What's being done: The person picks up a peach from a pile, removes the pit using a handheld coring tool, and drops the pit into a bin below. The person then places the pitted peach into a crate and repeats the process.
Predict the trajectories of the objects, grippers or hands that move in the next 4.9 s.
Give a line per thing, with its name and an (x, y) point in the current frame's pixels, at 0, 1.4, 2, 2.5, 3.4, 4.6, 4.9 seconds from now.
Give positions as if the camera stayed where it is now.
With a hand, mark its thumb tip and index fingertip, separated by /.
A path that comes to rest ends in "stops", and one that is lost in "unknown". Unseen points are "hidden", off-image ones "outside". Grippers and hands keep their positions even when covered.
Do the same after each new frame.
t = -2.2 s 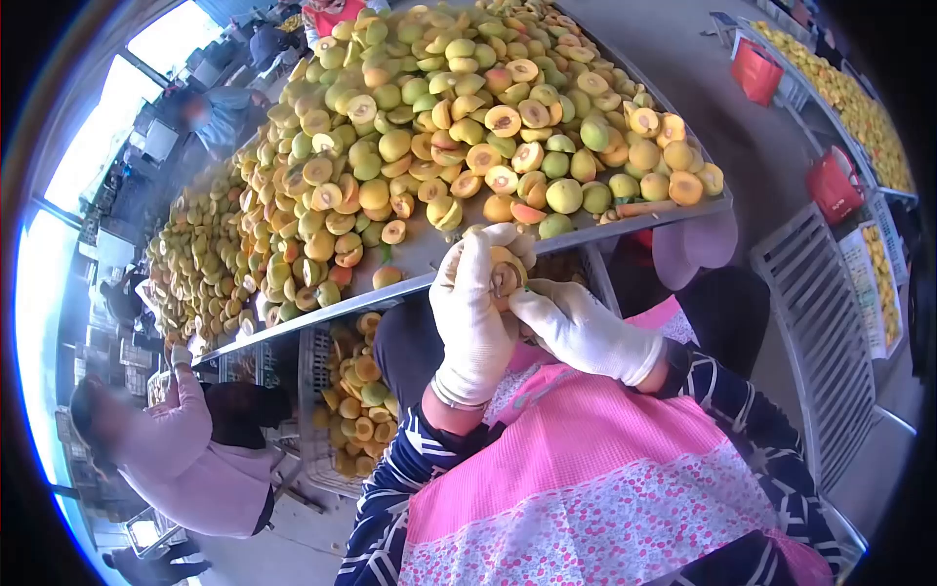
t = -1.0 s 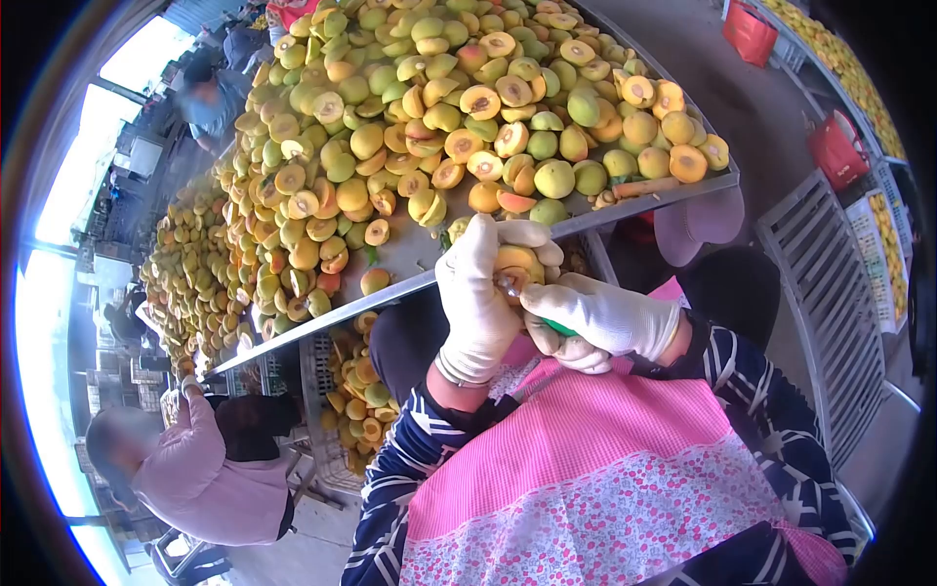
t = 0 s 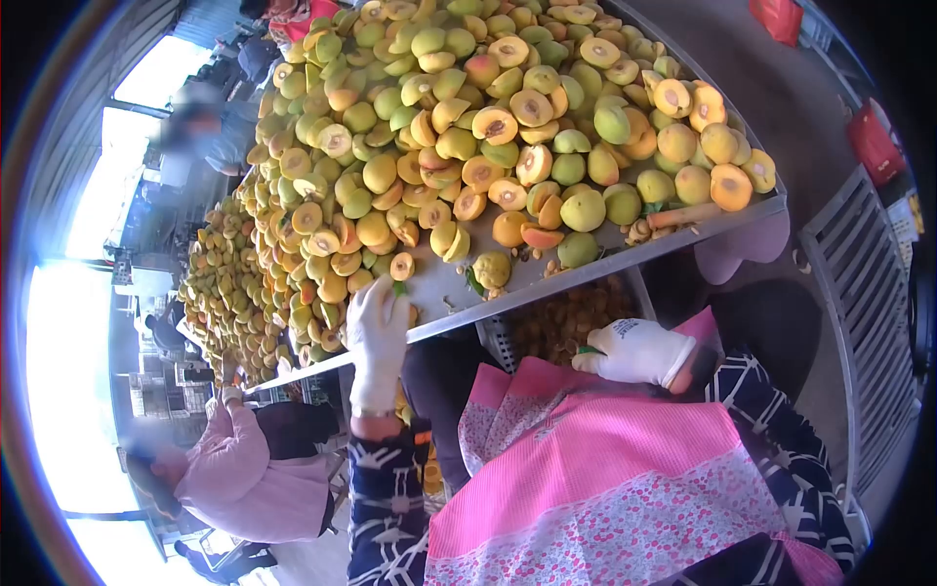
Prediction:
green-handled coring tool: (586, 350) (510, 418) (539, 432) (557, 434) (595, 340) (514, 388) (517, 388)
yellow peach half: (507, 193) (477, 407) (510, 405) (527, 405) hidden hidden hidden
yellow peach half: (533, 164) (533, 164) (533, 164) (533, 164) (536, 162) (450, 420) (451, 425)
left hand: (402, 300)/(391, 279) (414, 380)/(471, 353) (471, 374)/(516, 348) (461, 352)/(557, 351) (526, 161)/(495, 172) (404, 375)/(459, 305) (404, 369)/(465, 320)
right hand: (581, 364)/(602, 356) (497, 448)/(505, 428) (523, 426)/(559, 465) (546, 413)/(578, 470) (593, 352)/(605, 353) (504, 415)/(503, 385) (496, 413)/(496, 393)

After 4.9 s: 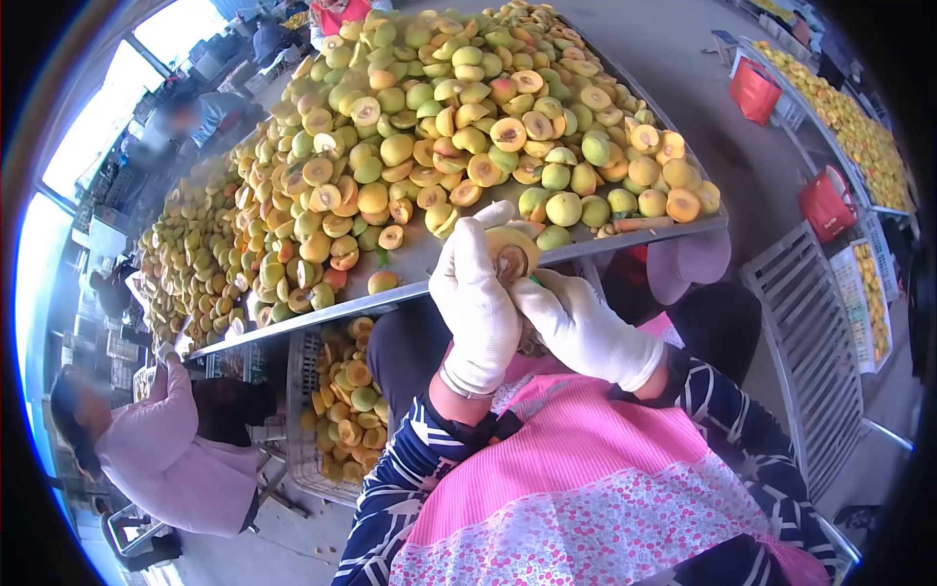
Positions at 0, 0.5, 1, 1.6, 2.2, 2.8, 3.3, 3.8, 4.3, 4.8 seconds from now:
green-handled coring tool: (534, 280) (534, 272) (540, 278) (557, 300) (550, 315) (549, 281) (569, 278) (568, 240) (530, 272) (546, 318)
yellow peach half: (509, 256) (526, 240) (553, 227) (554, 238) (524, 243) (391, 299) hidden hidden hidden hidden
yellow peach half: (486, 170) (486, 170) (486, 170) (486, 170) (486, 170) (486, 170) (491, 160) (505, 191) (514, 253) (532, 270)
left hand: (464, 221)/(506, 212) (466, 220)/(503, 209) (487, 216)/(526, 217) (515, 215)/(564, 226) (457, 212)/(545, 217) (346, 297)/(376, 290) (482, 180)/(460, 186) (495, 192)/(487, 183) (474, 225)/(507, 218) (498, 232)/(537, 231)
right hand: (518, 295)/(510, 294) (523, 275)/(509, 293) (527, 274)/(518, 304) (543, 277)/(572, 336) (537, 297)/(571, 352) (548, 279)/(541, 303) (566, 282)/(564, 295) (567, 246)/(570, 274) (524, 281)/(514, 294) (529, 293)/(556, 348)

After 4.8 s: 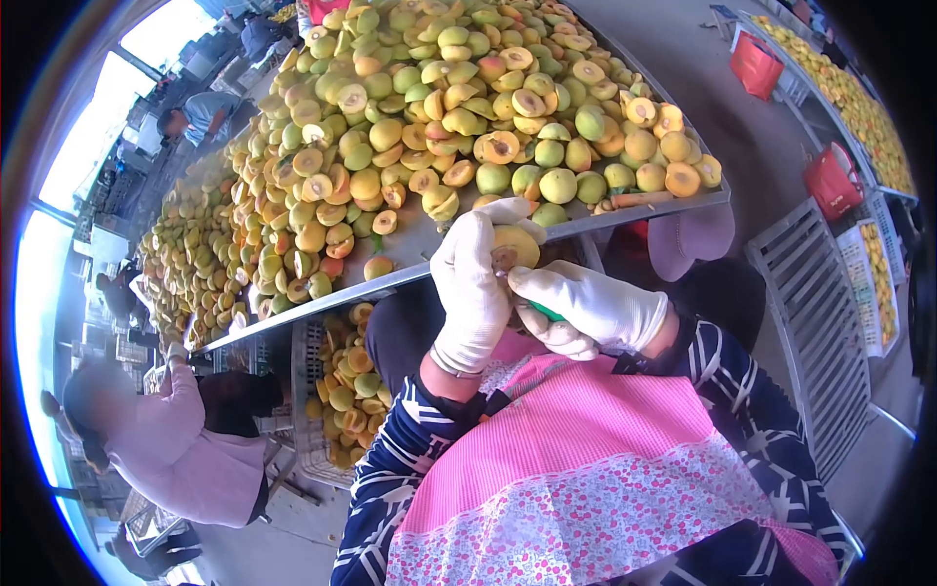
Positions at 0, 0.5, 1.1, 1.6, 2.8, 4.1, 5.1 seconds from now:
green-handled coring tool: (533, 300) (558, 303) (574, 289) (581, 260) (545, 292) (535, 277) (534, 304)
yellow peach half: (511, 252) (448, 245) hidden hidden hidden hidden hidden
yellow peach half: (498, 146) (498, 146) (498, 146) (508, 143) (511, 286) (523, 252) (466, 242)
left hand: (477, 213)/(521, 210) (382, 223)/(462, 213) (350, 304)/(346, 314) (518, 151)/(496, 129) (478, 234)/(535, 261) (483, 207)/(534, 227) (427, 200)/(486, 208)
right hand: (513, 275)/(545, 331) (553, 280)/(585, 344) (566, 294)/(580, 297) (579, 263)/(579, 273) (534, 314)/(551, 299) (522, 275)/(547, 324) (521, 287)/(550, 345)

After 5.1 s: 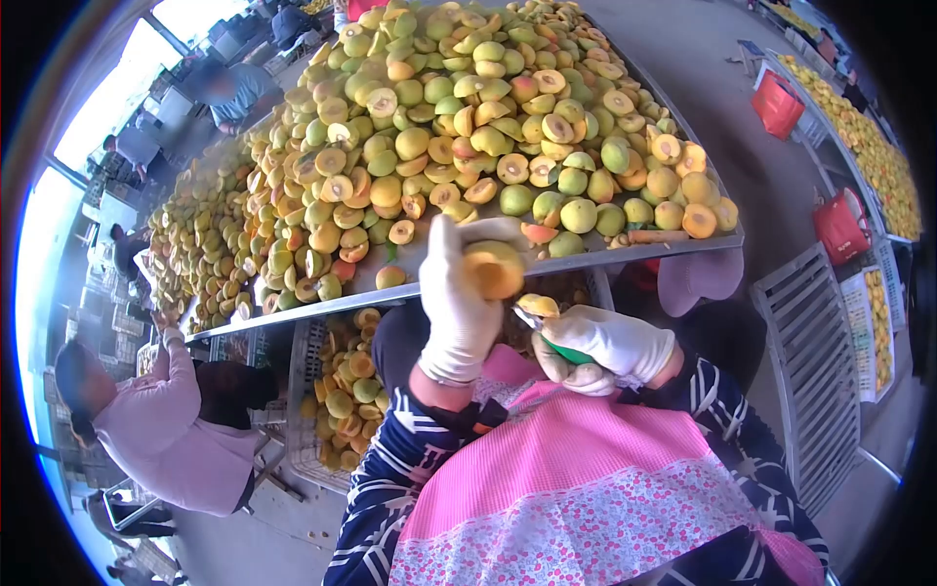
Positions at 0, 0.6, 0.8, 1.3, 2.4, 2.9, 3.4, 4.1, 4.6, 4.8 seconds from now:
green-handled coring tool: (553, 340) (582, 329) (582, 310) (542, 305) (549, 318) (552, 342) (519, 331) (575, 299) (532, 276) (541, 283)
yellow-green peach half: hidden (484, 251) (479, 251) (500, 294) (526, 287) (524, 295) (427, 296) hidden hidden hidden
yellow peach half: (458, 209) (458, 209) (458, 209) (458, 209) (458, 209) (458, 209) (458, 209) (464, 209) (503, 257) (518, 268)
left hand: (458, 225)/(515, 239) (495, 251)/(472, 238) (493, 247)/(472, 228) (466, 273)/(519, 251) (512, 259)/(539, 251) (492, 236)/(550, 298) (411, 267)/(431, 255) (472, 209)/(454, 201) (467, 228)/(502, 216) (482, 246)/(517, 227)
right hand: (543, 323)/(564, 379) (573, 333)/(585, 340) (575, 316)/(587, 321) (538, 324)/(548, 320) (540, 310)/(557, 358) (534, 327)/(557, 376) (514, 325)/(537, 363) (570, 302)/(575, 325) (529, 290)/(517, 296) (533, 296)/(519, 307)

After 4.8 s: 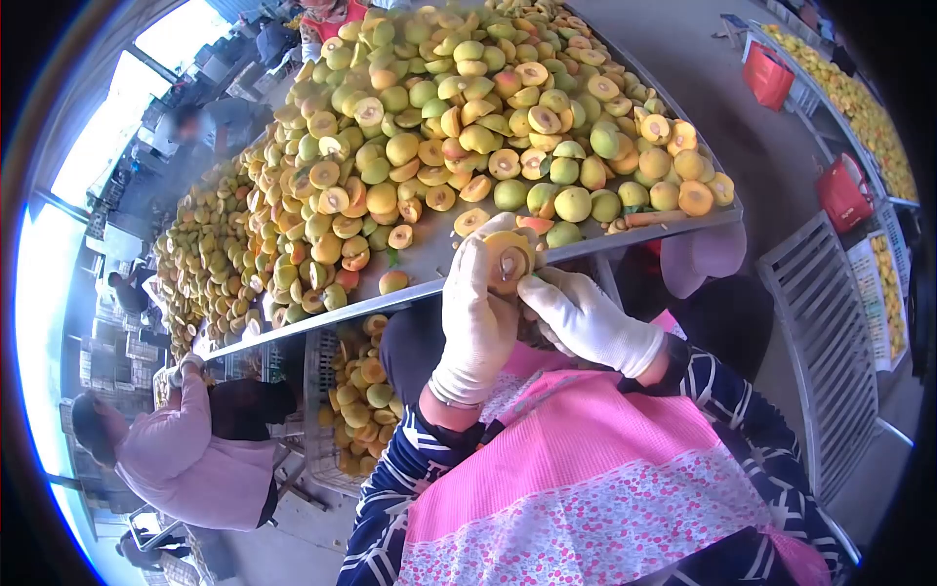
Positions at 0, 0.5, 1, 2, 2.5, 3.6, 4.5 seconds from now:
green-handled coring tool: (533, 274) (551, 340) (561, 327) (549, 323) (562, 319) (532, 282) (560, 335)
yellow peach half: (507, 261) (531, 298) (540, 293) (531, 279) (406, 297) hidden hidden
yellow peach half: (470, 221) (470, 221) (470, 221) (470, 221) (470, 221) (498, 266) (524, 304)
left hand: (468, 243)/(504, 221) (491, 250)/(549, 266) (511, 241)/(564, 264) (503, 236)/(549, 257) (390, 275)/(399, 260) (469, 238)/(498, 222) (525, 257)/(539, 259)
right hand: (525, 288)/(514, 300) (536, 320)/(571, 371) (548, 310)/(577, 361) (528, 305)/(565, 353) (561, 320)/(591, 355) (529, 293)/(541, 324) (546, 318)/(576, 366)

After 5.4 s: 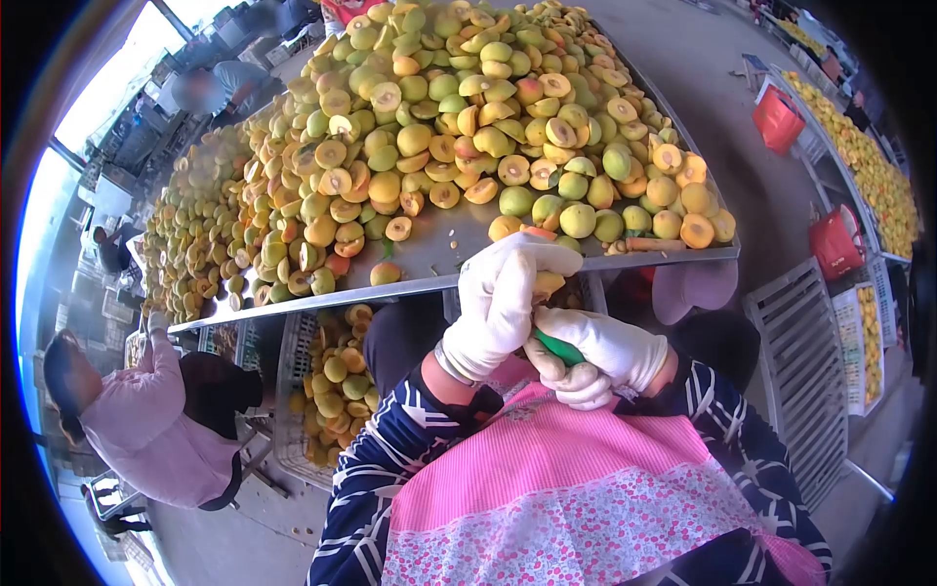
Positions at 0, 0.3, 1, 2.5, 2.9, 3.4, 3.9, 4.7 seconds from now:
green-handled coring tool: (550, 340) (540, 336) (553, 328) (500, 325) (511, 341) (531, 353) (526, 345) (549, 329)
yellow peach half: (545, 284) (525, 288) hidden hidden hidden hidden hidden hidden
yellow peach half: hidden hidden hidden (471, 318) (487, 314) (504, 313) (506, 304) hidden
left hand: (522, 250)/(562, 266) (482, 227)/(558, 282) (324, 423)/(302, 422) (434, 285)/(492, 274) (450, 269)/(502, 278) (476, 264)/(523, 293) (475, 251)/(538, 283) (303, 364)/(283, 364)
right hand: (537, 311)/(559, 374) (529, 318)/(548, 373) (546, 337)/(559, 341) (493, 339)/(500, 332) (502, 340)/(504, 374) (514, 330)/(541, 381) (520, 320)/(550, 376) (541, 336)/(559, 339)

